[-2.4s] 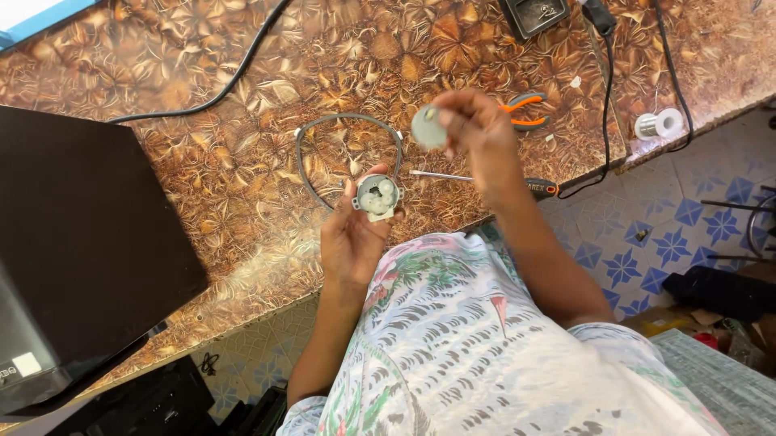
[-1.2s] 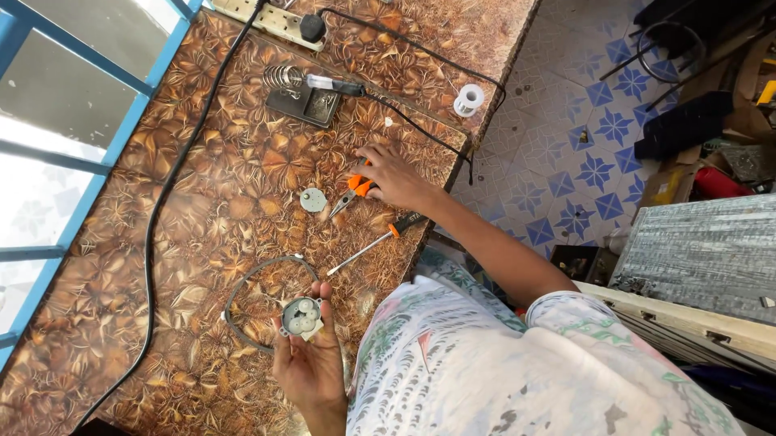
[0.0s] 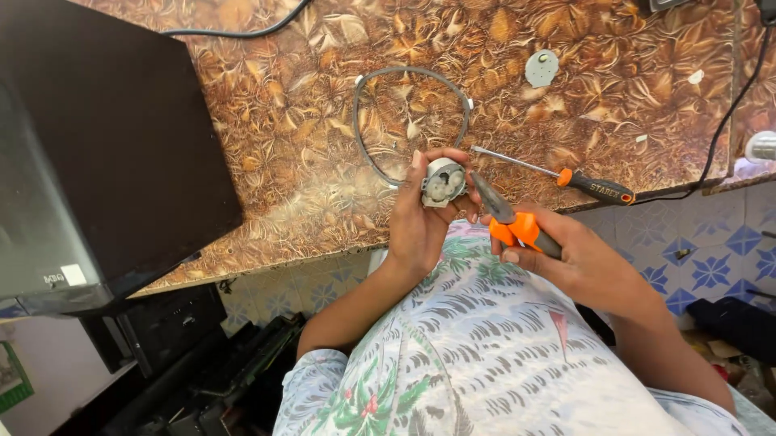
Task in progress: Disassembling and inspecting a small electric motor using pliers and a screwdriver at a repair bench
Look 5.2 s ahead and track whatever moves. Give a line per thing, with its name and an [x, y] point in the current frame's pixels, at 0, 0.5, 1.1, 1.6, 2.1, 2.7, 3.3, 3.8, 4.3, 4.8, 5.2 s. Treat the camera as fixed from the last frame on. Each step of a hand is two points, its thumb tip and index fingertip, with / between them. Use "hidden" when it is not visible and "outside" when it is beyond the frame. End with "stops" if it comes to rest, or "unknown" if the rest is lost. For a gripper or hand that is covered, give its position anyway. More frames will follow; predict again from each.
small round metal motor housing with gears: [444, 182] [427, 193] [430, 192] [432, 190] [437, 189] [441, 191] [444, 192] [445, 192] [433, 190] [438, 194] [441, 201]
orange and gray needle-nose pliers: [514, 225] [494, 223] [499, 220] [501, 220] [507, 214] [519, 202] [520, 185] [523, 172] [511, 187] [517, 202] [516, 206]
left hand: [419, 156]/[463, 163] [406, 172]/[445, 169] [414, 168]/[449, 171] [419, 168]/[448, 172] [425, 168]/[453, 176] [430, 168]/[456, 178] [435, 167]/[464, 178] [439, 166]/[468, 178] [417, 162]/[454, 173] [419, 163]/[461, 177] [421, 164]/[465, 182]
right hand: [502, 254]/[498, 251] [487, 244]/[488, 249] [487, 242]/[501, 248] [491, 243]/[505, 247] [498, 229]/[511, 246] [504, 215]/[538, 239] [504, 196]/[535, 217] [513, 177]/[532, 202] [505, 208]/[502, 217] [509, 224]/[516, 237] [506, 226]/[513, 241]

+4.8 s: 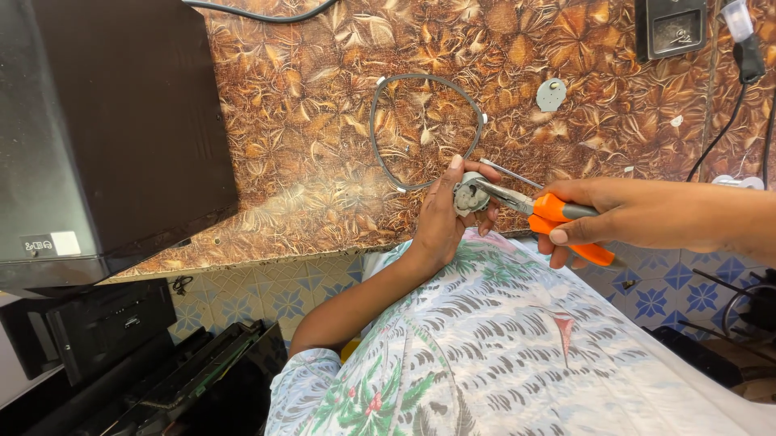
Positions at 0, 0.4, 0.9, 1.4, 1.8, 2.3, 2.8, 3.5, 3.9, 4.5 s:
small round metal motor housing with gears: [470, 194] [472, 201] [477, 205] [477, 207] [476, 208] [472, 213] [483, 217] [486, 218] [487, 219] [478, 214]
orange and gray needle-nose pliers: [548, 213] [551, 217] [548, 220] [552, 222] [552, 222] [551, 224] [566, 215] [569, 204] [570, 198] [558, 201]
left hand: [458, 160]/[496, 180] [458, 161]/[500, 186] [458, 165]/[501, 184] [461, 170]/[497, 189] [458, 170]/[497, 188] [457, 171]/[493, 196] [474, 175]/[501, 202] [485, 176]/[501, 210] [487, 175]/[503, 215] [473, 172]/[497, 203]
right hand: [545, 233]/[547, 247] [546, 235]/[546, 251] [540, 243]/[541, 248] [546, 240]/[552, 258] [547, 242]/[554, 261] [535, 232]/[562, 260] [547, 222]/[591, 247] [553, 206]/[590, 232] [549, 197]/[582, 220] [540, 205]/[591, 236]

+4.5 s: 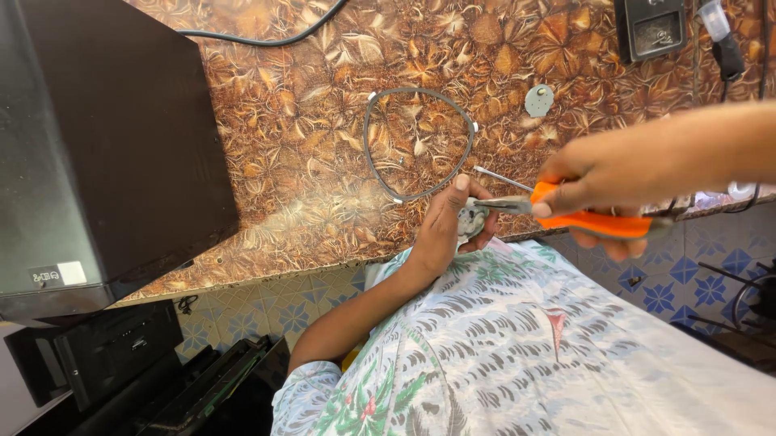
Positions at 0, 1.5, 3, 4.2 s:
small round metal motor housing with gears: [472, 220] [441, 200] [453, 226] [456, 233]
round gray motor cover plate with shaft: [540, 101] [540, 101] [484, 228] [474, 238]
orange and gray needle-nose pliers: [547, 205] [504, 154] [495, 188] [495, 188]
left hand: [464, 180]/[490, 209] [406, 175]/[454, 154] [408, 224]/[453, 164] [410, 232]/[464, 153]
right hand: [531, 209]/[581, 238] [493, 169]/[505, 139] [488, 202]/[492, 199] [477, 210]/[479, 208]

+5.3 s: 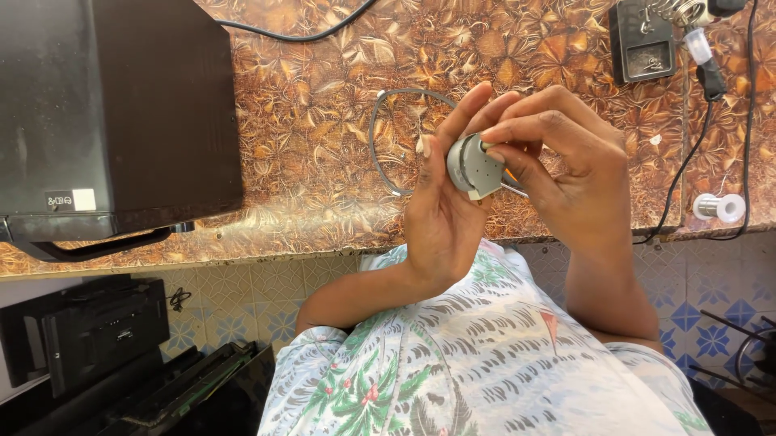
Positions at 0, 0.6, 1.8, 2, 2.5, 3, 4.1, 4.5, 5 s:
small round metal motor housing with gears: [466, 166] [473, 180] [467, 227] [468, 228] [468, 192] [478, 184] [483, 185] [474, 182] [466, 176]
round gray motor cover plate with shaft: [481, 166] [496, 183] [487, 226] [488, 225] [489, 193] [496, 181] [503, 184] [491, 181] [479, 178]
left hand: [428, 138]/[483, 92] [467, 197]/[463, 119] [473, 264]/[435, 223] [477, 265]/[435, 223] [467, 227]/[441, 152] [461, 196]/[449, 111] [461, 187]/[466, 99] [448, 176]/[470, 96] [491, 200]/[474, 91]
right hand: [489, 139]/[487, 137] [509, 165]/[508, 160] [503, 233]/[501, 229] [506, 230]/[503, 226] [495, 191]/[494, 184] [501, 159]/[494, 155] [524, 159]/[499, 159] [518, 161]/[491, 164] [489, 169]/[497, 143]

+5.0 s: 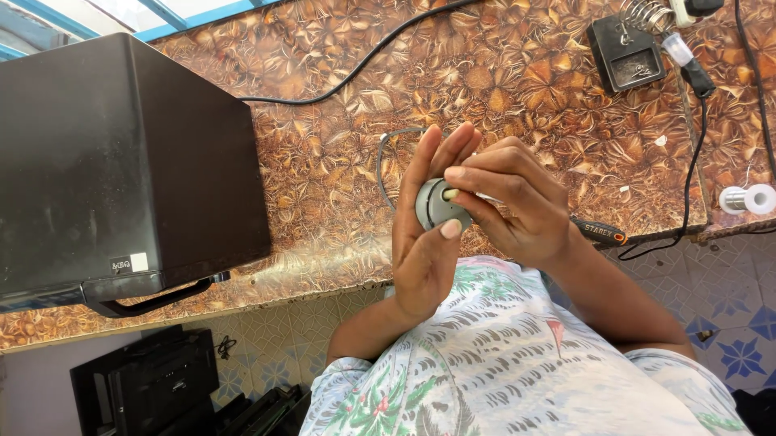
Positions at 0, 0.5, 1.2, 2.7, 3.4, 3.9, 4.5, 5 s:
small round metal motor housing with gears: [435, 206] [440, 213] [438, 213] [439, 196] [441, 196] [441, 198] [447, 228] [446, 232]
round gray motor cover plate with shaft: [450, 206] [457, 215] [454, 215] [449, 197] [450, 198] [449, 210] [454, 241] [450, 244]
left hand: [456, 225]/[434, 134] [466, 228]/[442, 144] [468, 229]/[443, 144] [421, 205]/[430, 132] [444, 207]/[429, 132] [443, 215]/[427, 139] [448, 251]/[420, 184] [445, 254]/[412, 189]
right hand: [456, 197]/[456, 175] [472, 207]/[465, 200] [461, 207]/[465, 200] [462, 225]/[454, 178] [452, 228]/[457, 185] [476, 213]/[468, 196] [472, 239]/[483, 232] [466, 242]/[476, 235]

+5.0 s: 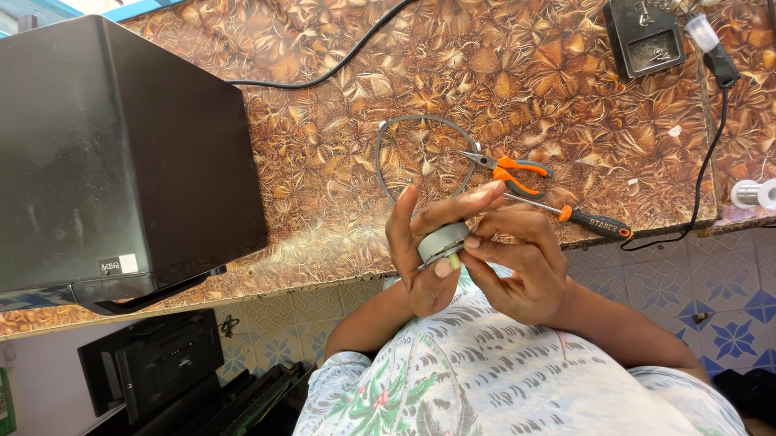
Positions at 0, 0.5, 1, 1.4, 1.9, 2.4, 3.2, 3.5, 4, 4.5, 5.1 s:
small round metal motor housing with gears: [443, 241] [437, 263] [440, 252] [447, 242] [484, 211] [484, 210] [494, 216] [506, 214] [527, 218] [496, 227] [488, 235]
round gray motor cover plate with shaft: [447, 253] [439, 274] [446, 259] [453, 250] [488, 223] [488, 221] [492, 221] [503, 219] [529, 222] [508, 227] [508, 232]
left hand: [442, 264]/[407, 195] [434, 291]/[398, 210] [435, 273]/[401, 209] [443, 260]/[416, 190] [496, 230]/[508, 172] [498, 227]/[507, 172] [507, 257]/[497, 173] [525, 266]/[493, 173] [528, 252]/[489, 185] [513, 263]/[488, 203] [512, 267]/[475, 213]
right hand: [464, 248]/[475, 244] [466, 269]/[466, 269] [467, 260]/[460, 223] [469, 242]/[453, 220] [512, 215]/[497, 195] [511, 213]/[495, 191] [485, 208]/[504, 179] [499, 203]/[513, 186] [563, 220]/[541, 193] [510, 257]/[517, 239] [512, 254]/[520, 245]

